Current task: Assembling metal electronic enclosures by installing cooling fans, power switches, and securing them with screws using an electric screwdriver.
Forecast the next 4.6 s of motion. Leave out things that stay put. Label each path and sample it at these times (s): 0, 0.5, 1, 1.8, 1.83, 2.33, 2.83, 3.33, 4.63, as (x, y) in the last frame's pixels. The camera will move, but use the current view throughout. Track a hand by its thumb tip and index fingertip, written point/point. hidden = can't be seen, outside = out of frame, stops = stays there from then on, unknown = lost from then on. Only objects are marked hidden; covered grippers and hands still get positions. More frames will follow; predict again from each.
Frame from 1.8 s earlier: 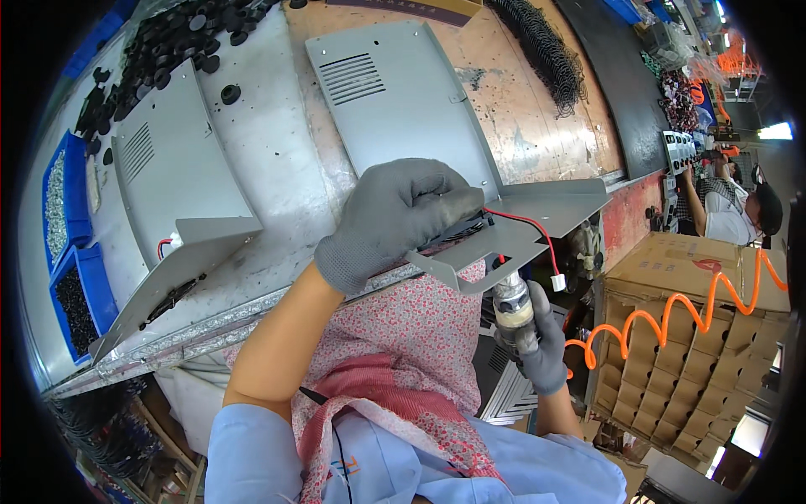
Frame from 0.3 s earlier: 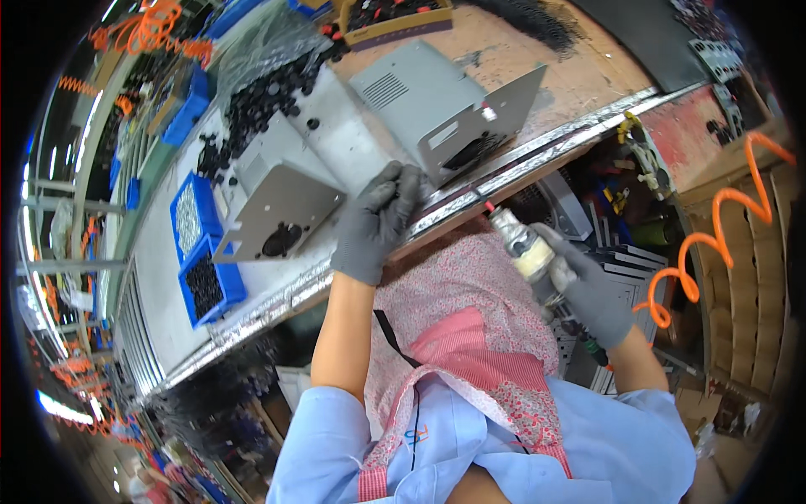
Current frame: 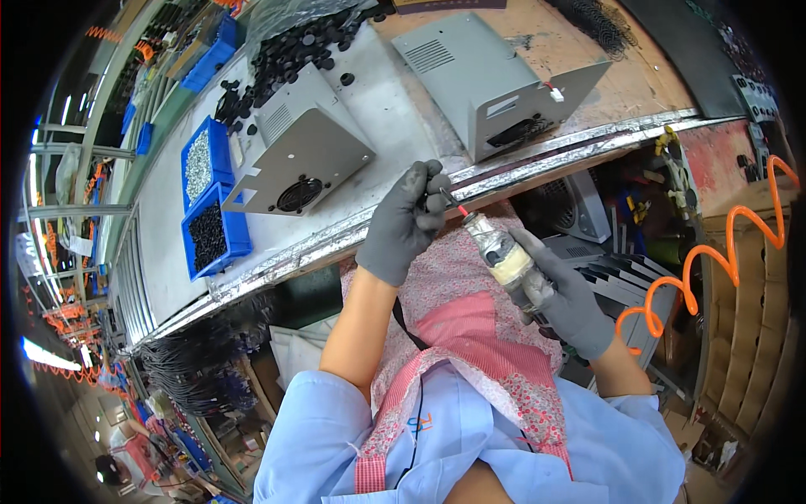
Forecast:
pneumatic screwdriver with taped body: (510, 265) (502, 256) (505, 255) (508, 244) (510, 242) (510, 182) (502, 185) (538, 246) (542, 246)
small black screw: (445, 193) (439, 183) (439, 178) (428, 166) (419, 154) (413, 146) (396, 134) hidden (492, 144)
left hand: (412, 169)/(433, 165) (420, 173)/(447, 163) (422, 160)/(445, 173) (417, 151)/(437, 149) (414, 146)/(436, 141) (450, 162)/(477, 129) (456, 171)/(454, 161) (476, 162)/(485, 131) (484, 155)/(471, 134)
right hand: (532, 282)/(517, 234) (521, 269)/(509, 224) (523, 269)/(511, 226) (519, 274)/(516, 211) (518, 274)/(521, 204) (528, 203)/(525, 158) (518, 216)/(515, 158) (543, 275)/(544, 232) (574, 239)/(537, 249)

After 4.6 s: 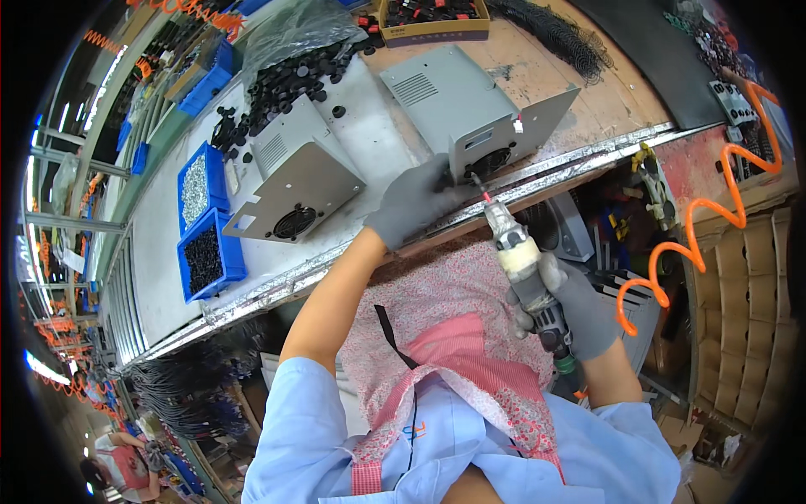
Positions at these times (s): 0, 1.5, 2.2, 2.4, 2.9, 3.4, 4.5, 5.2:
pneumatic screwdriver with taped body: (523, 267) (481, 287) (487, 284) (511, 273) (512, 257) (513, 262) (483, 279) (501, 274)
small black screw: hidden (418, 217) (427, 220) (462, 198) (470, 188) hidden hidden hidden
small black screw: hidden hidden hidden hidden hidden hidden (424, 208) (440, 197)
left hand: (467, 185)/(455, 165) (403, 198)/(425, 213) (424, 205)/(433, 216) (417, 179)/(435, 187) (444, 164)/(456, 178) (411, 146)/(433, 158) (405, 198)/(427, 205) (429, 205)/(451, 202)
right hand: (551, 259)/(518, 271) (489, 314)/(486, 280) (490, 313)/(496, 255) (513, 297)/(520, 251) (515, 271)/(519, 237) (520, 256)/(512, 239) (493, 298)/(490, 255) (506, 297)/(509, 247)

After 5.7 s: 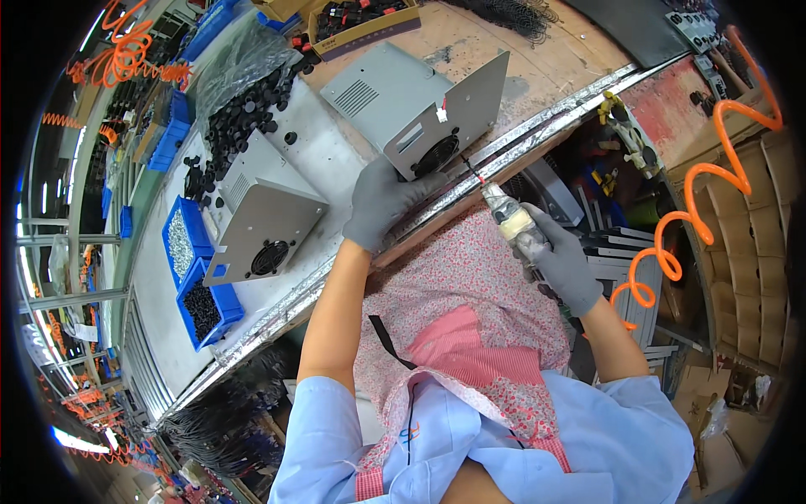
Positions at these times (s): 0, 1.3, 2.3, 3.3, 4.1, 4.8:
pneumatic screwdriver with taped body: (518, 227) (515, 205) (646, 142) hidden hidden (609, 81)
gray metal enclosure with fan: (413, 111) (418, 109) (423, 104) (436, 119) (394, 171) (378, 155)
red and black rocker switch: hidden hidden hidden hidden (364, 16) (464, 103)
small black screw: (465, 159) (466, 129) hidden hidden hidden hidden
left hand: (443, 180)/(425, 149) (441, 179)/(432, 158) (195, 290)/(178, 281) (436, 208)/(412, 166) (383, 248)/(364, 218) (387, 233)/(361, 212)
right hand: (524, 240)/(521, 208) (534, 209)/(529, 178) (654, 148)/(663, 134) (395, 13)/outside (359, 22)/(359, 13) (487, 96)/(473, 63)

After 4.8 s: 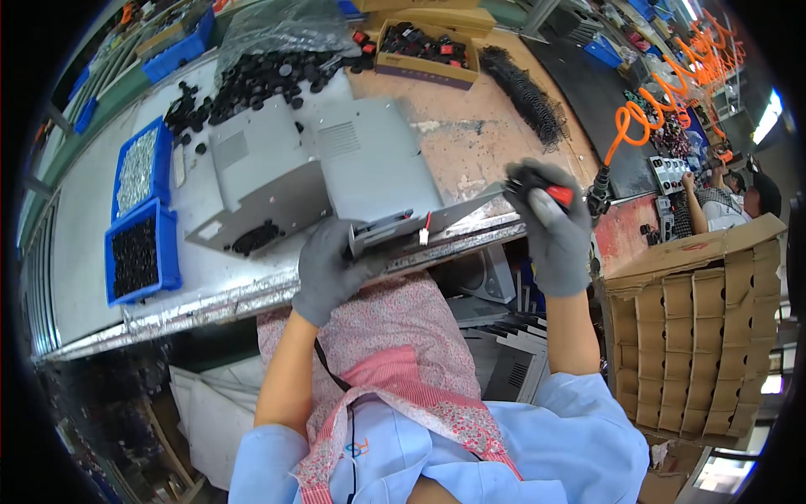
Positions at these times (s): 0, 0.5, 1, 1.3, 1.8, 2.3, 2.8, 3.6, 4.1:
gray metal enclosure with fan: (264, 183) (264, 183) (264, 183) (264, 183) (264, 183) (264, 183) (264, 183) (234, 189) (222, 205)
red and black rocker switch: (520, 189) (418, 233) (398, 235) (390, 226) (378, 213) (376, 224) (376, 224) (376, 224) hidden
red and black rocker switch: (557, 195) (458, 251) (441, 250) (438, 246) (431, 231) (342, 304) (234, 258) (220, 228) (215, 221)
left hand: (382, 260)/(367, 231) (391, 264)/(369, 205) (402, 263)/(384, 208) (398, 246)/(376, 201) (380, 225)/(357, 183) (338, 310)/(334, 264) (217, 282)/(196, 252) (220, 236)/(217, 200) (202, 235)/(202, 191)
right hand: (540, 194)/(541, 165) (425, 251)/(440, 222) (405, 247)/(418, 236) (406, 239)/(433, 194) (401, 228)/(414, 196) (325, 341)/(325, 270) (260, 263)/(229, 242) (240, 241)/(226, 200) (244, 236)/(234, 174)

